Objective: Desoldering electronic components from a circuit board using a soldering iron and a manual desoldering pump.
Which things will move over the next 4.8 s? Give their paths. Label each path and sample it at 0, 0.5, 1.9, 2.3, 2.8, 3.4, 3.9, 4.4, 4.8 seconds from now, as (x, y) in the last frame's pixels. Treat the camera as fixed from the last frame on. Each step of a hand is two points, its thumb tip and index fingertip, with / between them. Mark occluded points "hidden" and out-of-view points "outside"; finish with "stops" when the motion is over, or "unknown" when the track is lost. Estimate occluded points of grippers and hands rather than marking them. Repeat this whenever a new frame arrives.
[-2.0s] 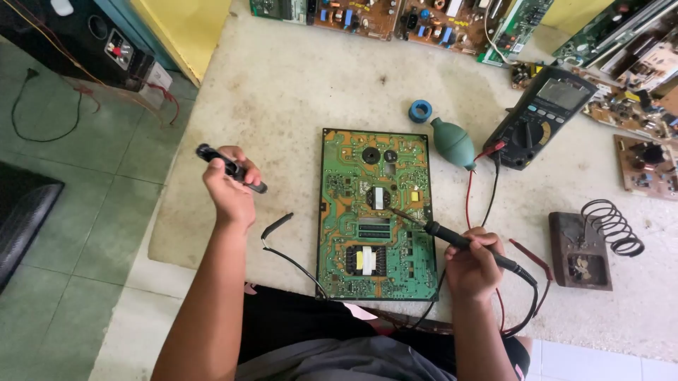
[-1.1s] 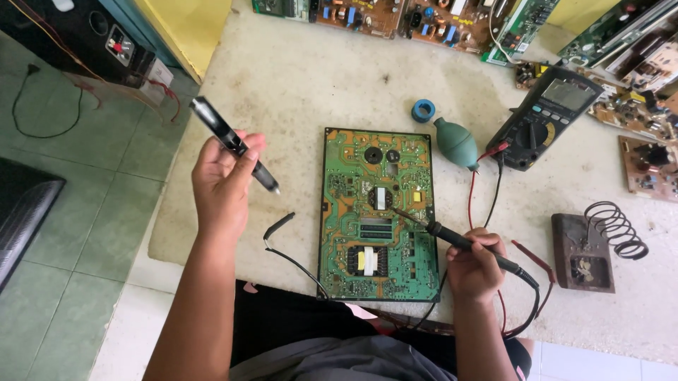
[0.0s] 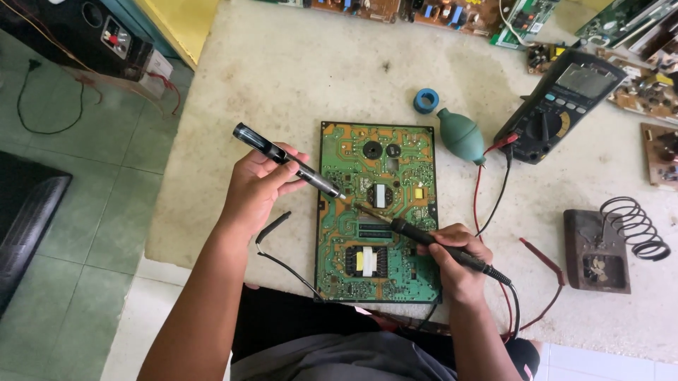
black and silver desoldering pump: (289, 162) (299, 166) (238, 158) (241, 163) (246, 157) (235, 159) (244, 158) (225, 151) (191, 154)
black soldering iron: (426, 238) (425, 238) (457, 248) (458, 237) (455, 239) (458, 235) stops
left hand: (297, 161)/(293, 151) (309, 167)/(306, 156) (264, 153)/(260, 161) (263, 152)/(260, 170) (267, 151)/(264, 169) (208, 146)/(251, 166) (217, 135)/(259, 155) (214, 143)/(225, 140) (171, 143)/(192, 140)
right hand: (426, 248)/(435, 240) (423, 246)/(433, 241) (478, 255)/(476, 251) (483, 244)/(480, 241) (477, 243)/(473, 242) (484, 242)/(479, 240) stops

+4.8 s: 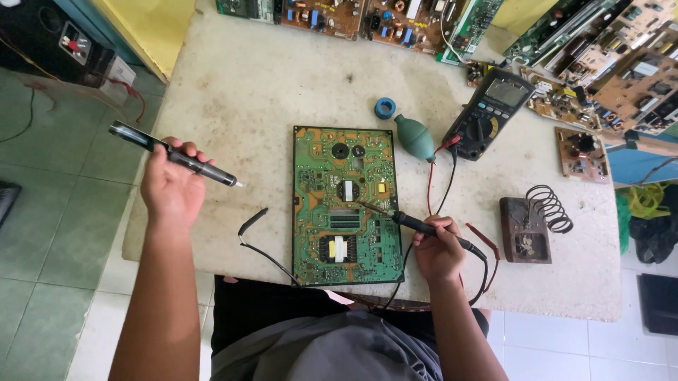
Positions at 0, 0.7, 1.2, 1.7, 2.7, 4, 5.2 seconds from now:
black and silver desoldering pump: (176, 156) (194, 167) (197, 173) (197, 173) (219, 203) (290, 229) (195, 163)
black soldering iron: (417, 225) (420, 227) (419, 228) (418, 226) (417, 231) (386, 268) (430, 234)
left hand: (157, 146)/(176, 143) (202, 157)/(197, 158) (210, 167)/(209, 167) (209, 167)/(209, 168) (227, 202)/(232, 195) (302, 245)/(302, 233) (213, 165)/(203, 155)
right hand: (439, 229)/(433, 227) (441, 231)/(436, 228) (441, 233)/(435, 228) (441, 232)/(435, 228) (437, 237)/(430, 229) (386, 277)/(394, 270) (444, 243)/(446, 237)

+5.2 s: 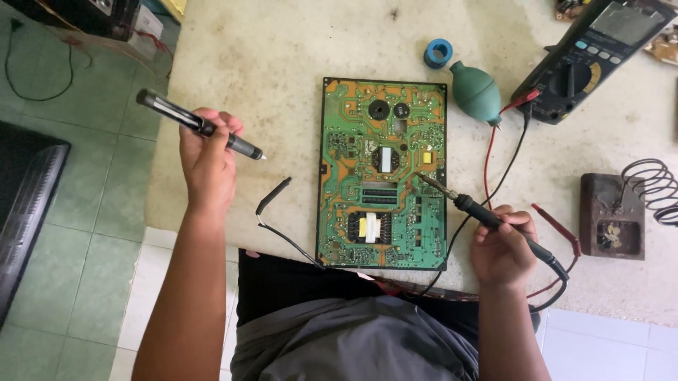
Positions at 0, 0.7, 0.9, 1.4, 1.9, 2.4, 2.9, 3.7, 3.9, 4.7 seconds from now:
black and silver desoldering pump: (201, 125) (358, 46) (370, 39) (365, 34) stops
black soldering iron: (485, 216) (485, 217) (486, 215) (486, 213) (483, 214) (484, 214) (489, 218) (472, 235) (440, 251) (430, 249)
blue spool of solder wire: (438, 53) (438, 53) (438, 53) (441, 56) (343, 34) (205, 193) (279, 293) (291, 243) (301, 240) (305, 237)
left hand: (224, 126)/(212, 115) (342, 53)/(353, 54) (359, 44)/(378, 37) (418, 63)/(423, 63) (344, 28)/(364, 36) (216, 195)/(211, 205) (291, 297)/(284, 287) (304, 245)/(305, 234) (316, 244)/(320, 236) (311, 226)/(320, 226)
right hand: (502, 227)/(506, 220) (501, 229)/(505, 224) (501, 228)/(506, 223) (501, 226)/(504, 220) (500, 227)/(504, 224) (504, 227)/(506, 220) (506, 230)/(507, 228) (484, 244)/(488, 237) (447, 263)/(456, 252) (439, 255)/(444, 253)

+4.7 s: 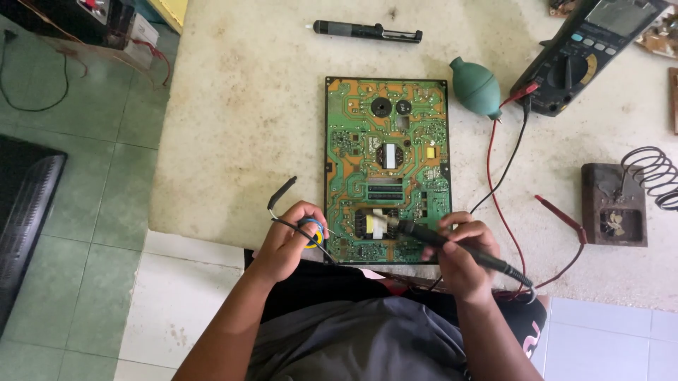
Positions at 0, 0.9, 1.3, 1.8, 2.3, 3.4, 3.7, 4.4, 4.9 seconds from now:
black soldering iron: (436, 240) (381, 186) (387, 187) (427, 215) (444, 236) (422, 253) stops
blue spool of solder wire: (311, 233) (317, 219) (319, 229) (308, 233) (300, 240) stops
left hand: (317, 222)/(326, 222) (329, 224)/(334, 216) (332, 231)/(340, 223) (318, 238)/(322, 226) (318, 247)/(314, 230) stops
right hand: (446, 245)/(450, 243) (356, 221)/(365, 236) (364, 224)/(374, 238) (479, 237)/(443, 220) (446, 243)/(452, 235) (414, 260)/(424, 254) stops

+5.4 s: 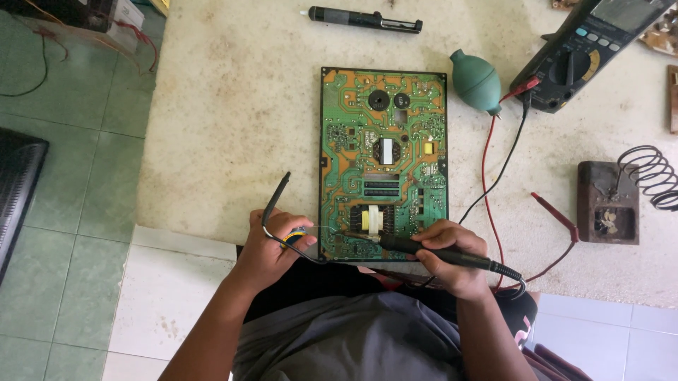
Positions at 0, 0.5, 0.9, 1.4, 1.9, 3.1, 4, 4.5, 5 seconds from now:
black soldering iron: (418, 248) (431, 249) (432, 248) (430, 249) (429, 248) (429, 249) (454, 238) (457, 236) (487, 236)
blue spool of solder wire: (295, 234) (298, 234) (302, 233) (304, 233) (305, 234) (304, 234) (277, 240) (242, 252) (291, 249)
left hand: (315, 239)/(312, 228) (317, 242)/(314, 224) (321, 240)/(317, 223) (322, 242)/(319, 225) (322, 240)/(320, 224) (322, 240)/(320, 225) (299, 243)/(293, 230) (263, 251)/(257, 244) (308, 247)/(313, 234)
right hand: (413, 255)/(422, 249) (431, 256)/(443, 252) (431, 256)/(442, 252) (427, 256)/(437, 252) (423, 255)/(435, 251) (421, 254)/(432, 250) (465, 238)/(465, 234) (466, 238)/(466, 234) (505, 247)/(497, 233)

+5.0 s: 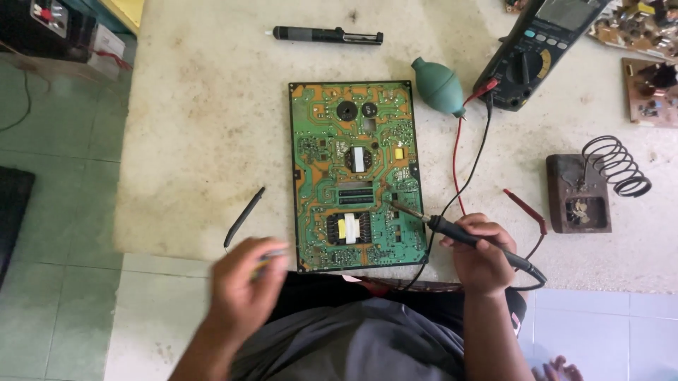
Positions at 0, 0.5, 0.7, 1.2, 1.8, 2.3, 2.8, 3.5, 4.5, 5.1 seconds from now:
left hand: (282, 259)/(286, 246) (364, 218)/(357, 206) stops
right hand: (479, 245)/(469, 232) (469, 251)/(461, 238) (469, 251)/(461, 239) (468, 251)/(460, 239) (465, 252)/(458, 239) (458, 248)/(452, 236) stops

